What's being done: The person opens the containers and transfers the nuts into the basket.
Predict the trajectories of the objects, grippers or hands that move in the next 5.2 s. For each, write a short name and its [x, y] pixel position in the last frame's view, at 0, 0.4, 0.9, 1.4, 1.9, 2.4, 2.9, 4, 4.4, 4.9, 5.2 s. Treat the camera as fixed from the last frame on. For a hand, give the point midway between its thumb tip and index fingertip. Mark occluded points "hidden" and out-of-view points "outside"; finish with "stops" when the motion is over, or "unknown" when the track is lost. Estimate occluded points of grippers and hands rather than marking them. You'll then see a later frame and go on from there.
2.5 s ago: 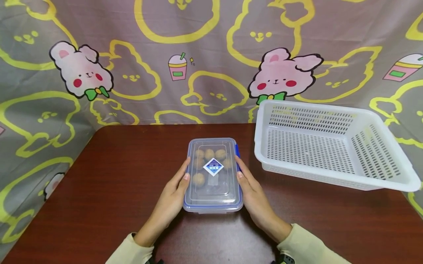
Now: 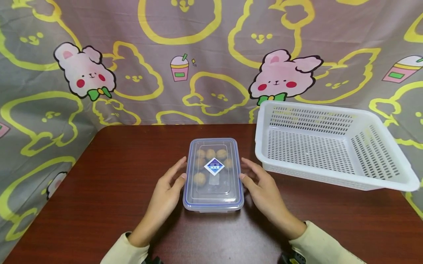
clear plastic lid with blue seal: [213, 172] [214, 172] [213, 172] [214, 170] [212, 169] [210, 169] [207, 166] [190, 161] [180, 168] [177, 171] [168, 173]
left hand: [186, 166] [187, 168] [187, 170] [187, 169] [186, 166] [182, 166] [177, 169] [159, 169] [151, 170] [147, 172] [138, 172]
right hand: [240, 167] [240, 167] [238, 167] [238, 168] [239, 166] [238, 162] [237, 163] [223, 162] [212, 159] [208, 161] [198, 163]

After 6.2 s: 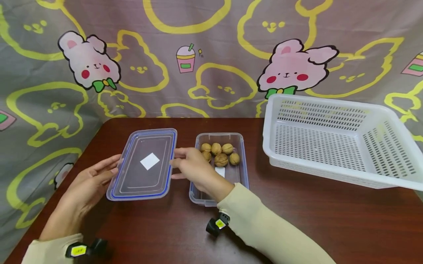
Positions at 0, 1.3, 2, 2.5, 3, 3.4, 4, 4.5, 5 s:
left hand: [119, 162] [120, 163] [119, 161] [125, 154] [150, 160] [170, 168] [194, 177] [200, 180] [202, 180]
right hand: [170, 155] [158, 164] [156, 167] [160, 160] [170, 155] [186, 156] [202, 162] [207, 168] [205, 171]

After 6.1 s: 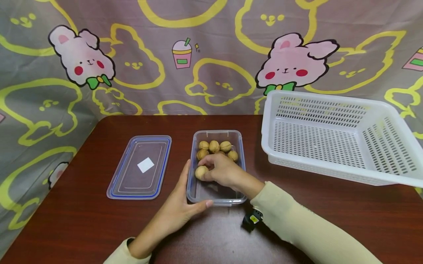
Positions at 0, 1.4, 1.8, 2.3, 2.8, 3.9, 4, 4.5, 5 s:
pale round walnut: [202, 173] [220, 154] [245, 136] [276, 107] [289, 96] [283, 119] [283, 121] [279, 126] [278, 127]
right hand: [200, 175] [218, 153] [241, 136] [273, 106] [288, 94] [281, 118] [280, 120] [277, 126] [276, 126]

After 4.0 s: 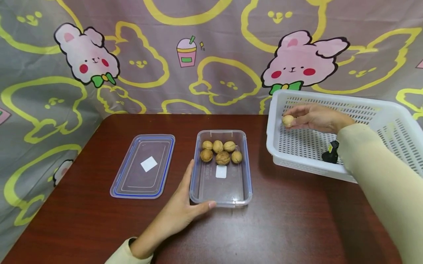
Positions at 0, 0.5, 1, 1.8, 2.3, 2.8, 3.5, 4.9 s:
pale round walnut: [289, 121] [284, 126] stops
right hand: [286, 120] [283, 126] [281, 127] [284, 120] [283, 108] [272, 98] [231, 129] [208, 151]

